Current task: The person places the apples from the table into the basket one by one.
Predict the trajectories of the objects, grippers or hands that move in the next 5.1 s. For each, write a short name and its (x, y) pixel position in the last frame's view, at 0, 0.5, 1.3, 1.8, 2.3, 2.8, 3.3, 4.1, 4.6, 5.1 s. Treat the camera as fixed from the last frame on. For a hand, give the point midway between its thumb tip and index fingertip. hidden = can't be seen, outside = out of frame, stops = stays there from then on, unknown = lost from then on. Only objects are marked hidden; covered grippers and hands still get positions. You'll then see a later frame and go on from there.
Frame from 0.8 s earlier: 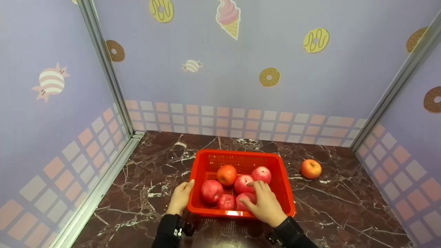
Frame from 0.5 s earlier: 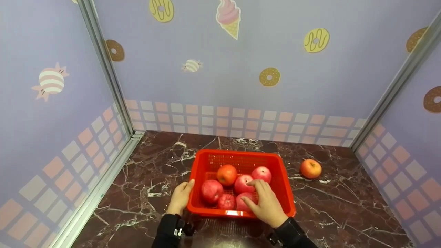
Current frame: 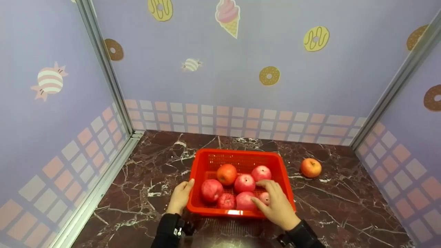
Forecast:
right hand: (252, 188) (280, 177) (295, 167) (299, 161) (302, 161) (300, 167) (301, 166) (301, 167) (301, 170) (302, 171)

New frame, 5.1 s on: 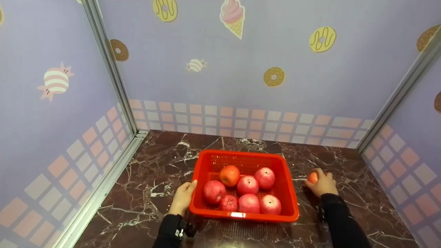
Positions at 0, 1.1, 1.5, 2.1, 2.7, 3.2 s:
orange-red apple: (316, 178) (298, 163) (281, 168) (275, 180) (272, 185) (271, 185)
right hand: (306, 174) (289, 158) (272, 163) (265, 178) stops

